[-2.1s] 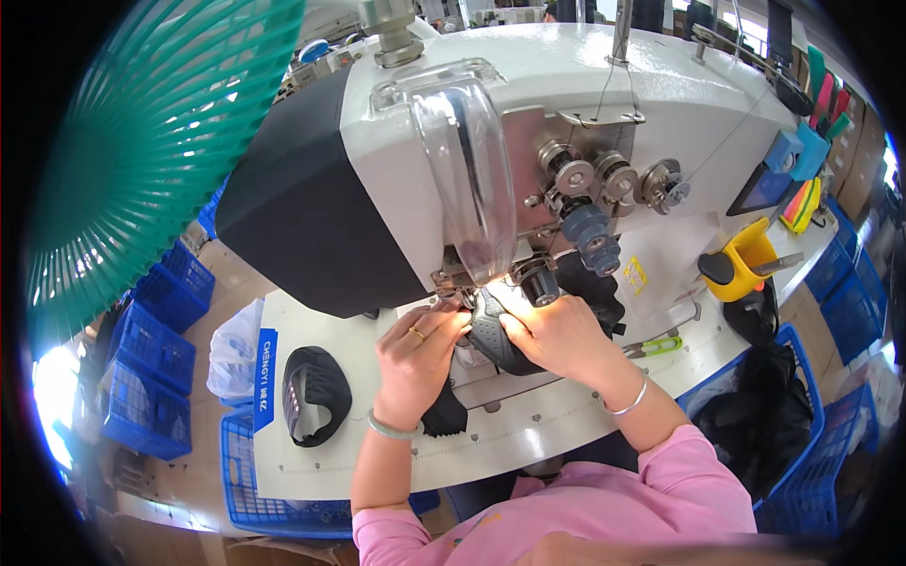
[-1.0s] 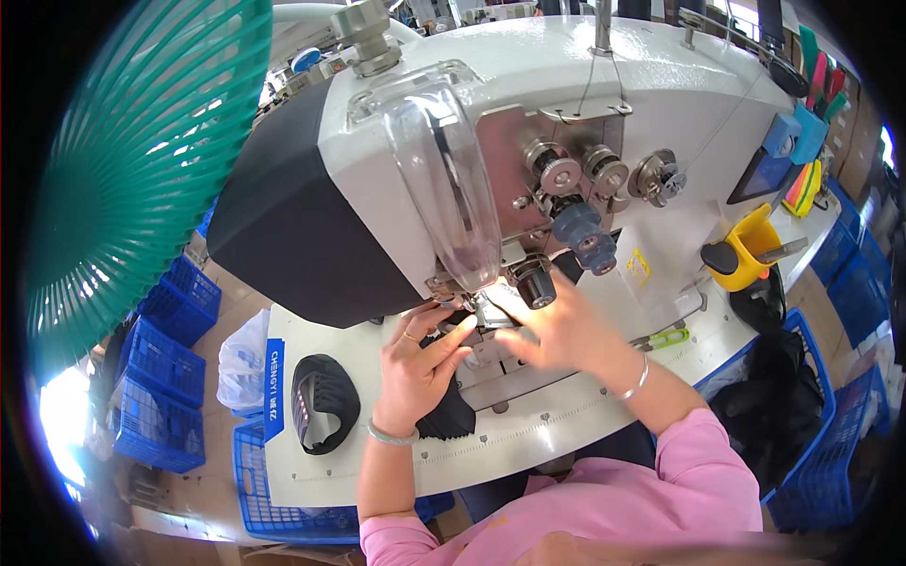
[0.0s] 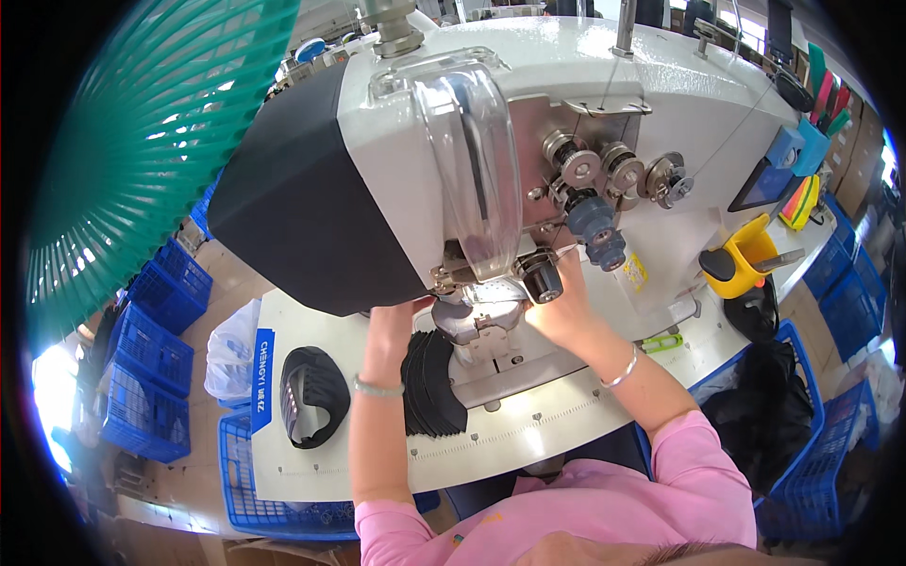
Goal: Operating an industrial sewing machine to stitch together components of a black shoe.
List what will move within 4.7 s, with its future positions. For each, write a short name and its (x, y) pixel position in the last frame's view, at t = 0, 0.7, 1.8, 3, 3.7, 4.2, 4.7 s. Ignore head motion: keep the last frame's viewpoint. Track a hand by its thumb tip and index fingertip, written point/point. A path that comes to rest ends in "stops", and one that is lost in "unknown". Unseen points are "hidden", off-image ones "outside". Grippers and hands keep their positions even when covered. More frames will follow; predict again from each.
black shoe upper: (532, 324) (485, 418) (517, 416) (447, 457) (311, 398) stops
black shoe upper: (752, 313) (752, 313) (752, 313) (752, 313) (752, 313) (756, 308) (816, 303)
left hand: (412, 279)/(413, 262) (435, 364)/(425, 369) (486, 413)/(453, 354) (455, 454)/(529, 456) (285, 382)/(269, 376) (287, 359)/(268, 340) (449, 366)/(432, 330)
right hand: (520, 296)/(511, 280) (458, 371)/(449, 352) (507, 344)/(492, 356) (490, 396)/(488, 394) (731, 328)/(738, 322) (773, 292)/(783, 288) (815, 319)/(819, 311)

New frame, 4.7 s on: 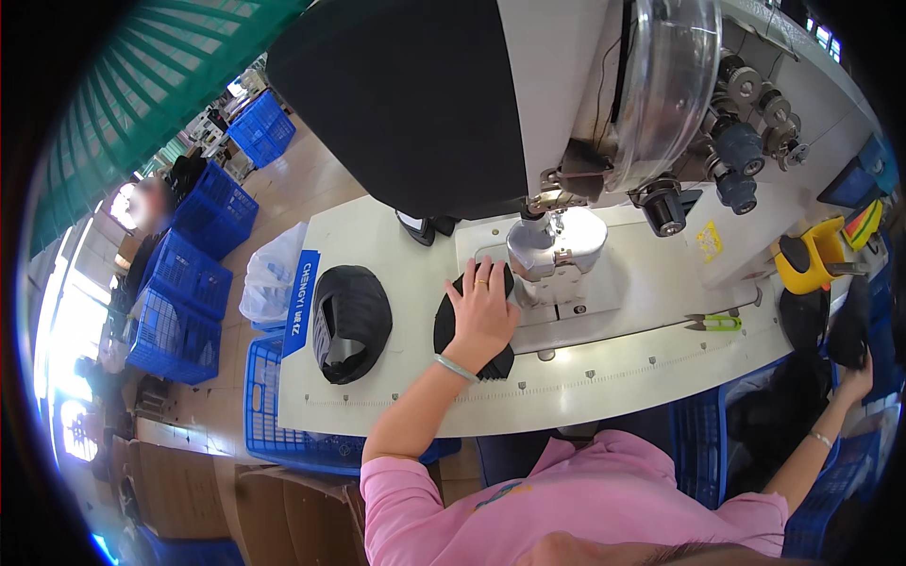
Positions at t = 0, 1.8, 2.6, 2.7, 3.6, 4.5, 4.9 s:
black shoe upper: (849, 325) (606, 284) (608, 271) (605, 272) (615, 276) (626, 261) (630, 260)
curved black fabric piece: (478, 323) (624, 253) (619, 242) (620, 245) (626, 253) (631, 257) (631, 269)
left hand: (500, 307)/(488, 267) (532, 296)/(546, 266) (537, 292)/(552, 262) (537, 293)/(551, 262) (530, 291)/(544, 262) (525, 266)/(530, 246) (537, 283)/(540, 256)
right hand: (845, 341)/(850, 335) (625, 293)/(588, 271) (626, 274)/(594, 258) (624, 273)/(592, 259) (615, 284)/(577, 265) (574, 299)/(571, 257) (575, 298)/(568, 260)

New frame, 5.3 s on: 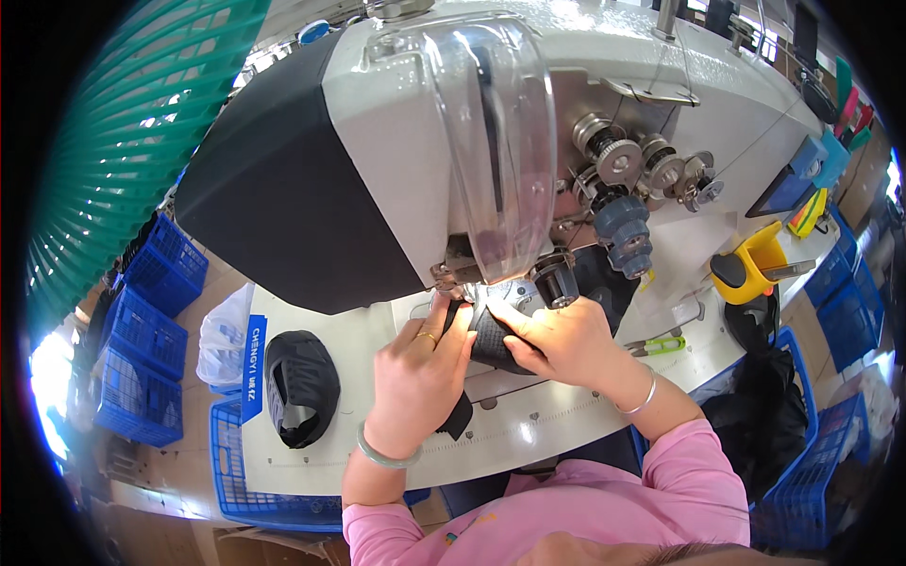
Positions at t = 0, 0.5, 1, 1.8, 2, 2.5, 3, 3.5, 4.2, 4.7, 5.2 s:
black shoe upper: (541, 318) (529, 331) (524, 326) (528, 328) (518, 314) (530, 327) (530, 327) (526, 325) (525, 321) stops
curved black fabric piece: (456, 389) (458, 375) (490, 374) (484, 331) (509, 354) (515, 362) (518, 356) (515, 355) (511, 346) (510, 344) (509, 337)
left hand: (465, 339)/(465, 313) (423, 360)/(457, 318) (443, 355)/(468, 321) (441, 340)/(461, 313) (450, 345)/(467, 319) (459, 349)/(477, 324) (461, 344)/(476, 318) (464, 346)/(474, 325) (456, 340)/(473, 316) stops
right hand: (507, 344)/(497, 310) (510, 327)/(505, 307) (520, 311)/(534, 304) (531, 344)/(507, 326) (524, 357)/(506, 337) (521, 355)/(504, 334) (524, 343)/(509, 328) (527, 344)/(503, 333) (526, 332)/(509, 326) (515, 340)/(495, 314) (519, 333)/(505, 317)

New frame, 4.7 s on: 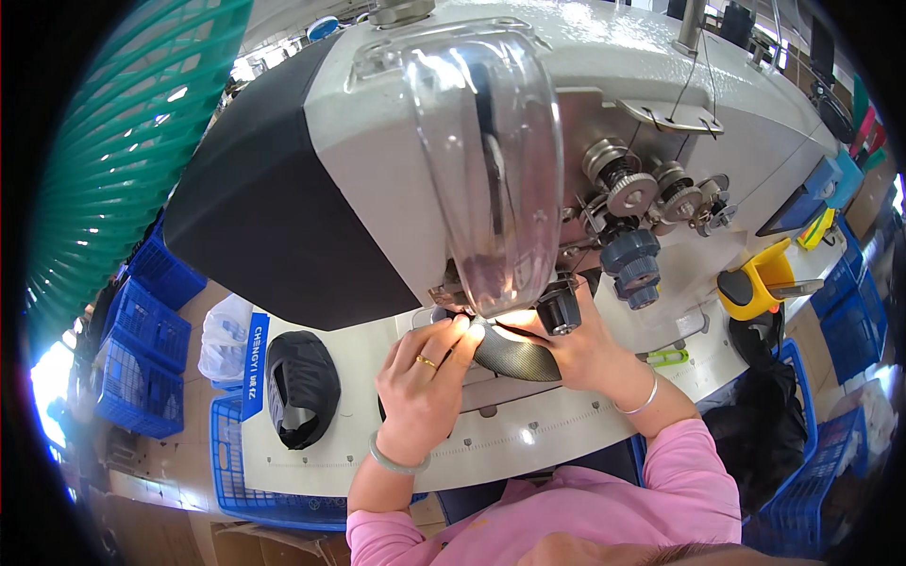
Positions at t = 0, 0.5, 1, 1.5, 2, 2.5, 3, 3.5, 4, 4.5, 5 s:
black shoe upper: (529, 330) (529, 328) (518, 354) (525, 334) (585, 300) (588, 315) (589, 312) (596, 320) (588, 318) stops
curved black fabric piece: (512, 355) (512, 349) (501, 338) (509, 351) (501, 352) (504, 356) (505, 357) (495, 356) stops
right hand: (518, 350)/(498, 325) (522, 344)/(508, 328) (524, 344)/(496, 334) (521, 351)/(496, 336) (519, 351)/(492, 335) (519, 369)/(494, 346) (517, 370)/(497, 353) (507, 364)/(490, 344) (505, 377)/(492, 352) (510, 378)/(501, 355) (510, 377)/(503, 357)

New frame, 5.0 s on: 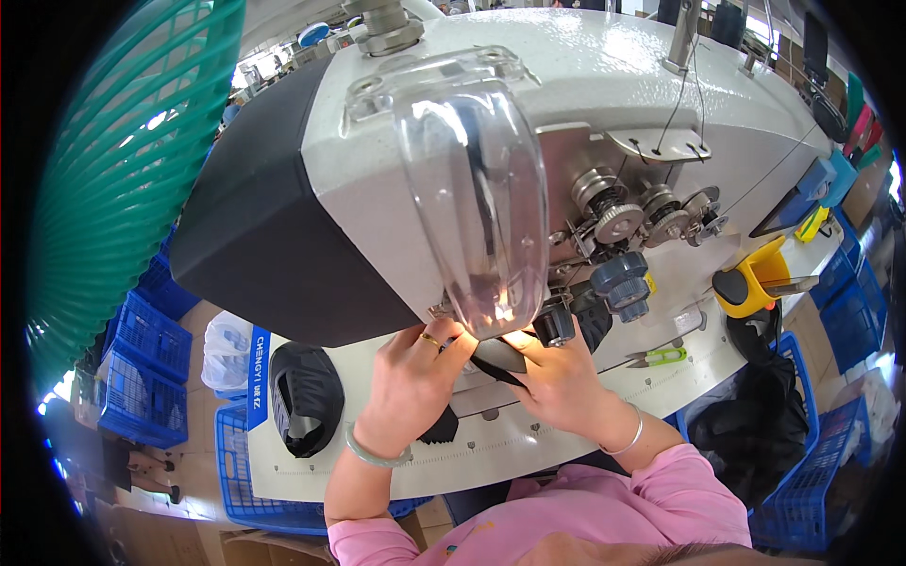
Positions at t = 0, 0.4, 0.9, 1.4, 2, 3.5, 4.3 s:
black shoe upper: (589, 317) (584, 317) (585, 315) (587, 318) (570, 309) (572, 309) (566, 323)
curved black fabric piece: (497, 355) (496, 355) (495, 354) (493, 351) (490, 340) (488, 350) (484, 342)
left hand: (447, 354)/(467, 338) (454, 361)/(472, 339) (454, 362)/(473, 337) (454, 359)/(475, 335) (455, 336)/(466, 321) (458, 358)/(473, 342) (464, 359)/(471, 338)
right hand: (510, 380)/(502, 362) (501, 375)/(491, 354) (494, 377)/(486, 354) (493, 373)/(489, 347) (491, 371)/(482, 347) (521, 363)/(498, 343) (524, 349)/(505, 314)

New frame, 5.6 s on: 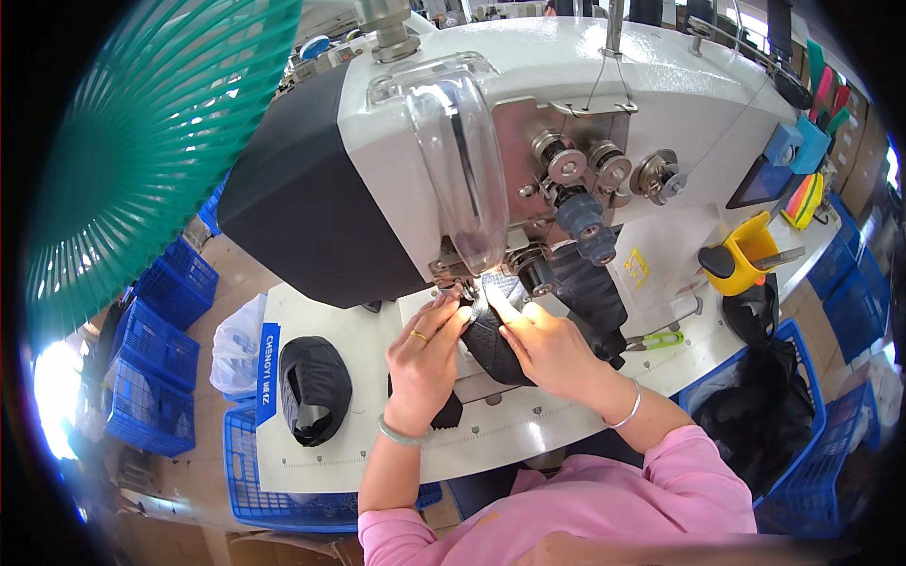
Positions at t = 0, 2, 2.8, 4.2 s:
black shoe upper: (555, 308) (542, 265) (366, 310) (513, 432)
curved black fabric piece: (471, 323) hidden hidden (478, 370)
left hand: (456, 328)/(463, 311) (472, 337)/(468, 309) (323, 287)/(318, 281) (457, 381)/(488, 376)
right hand: (503, 335)/(492, 297) (516, 300)/(504, 285) (509, 324)/(485, 300) (493, 354)/(500, 381)

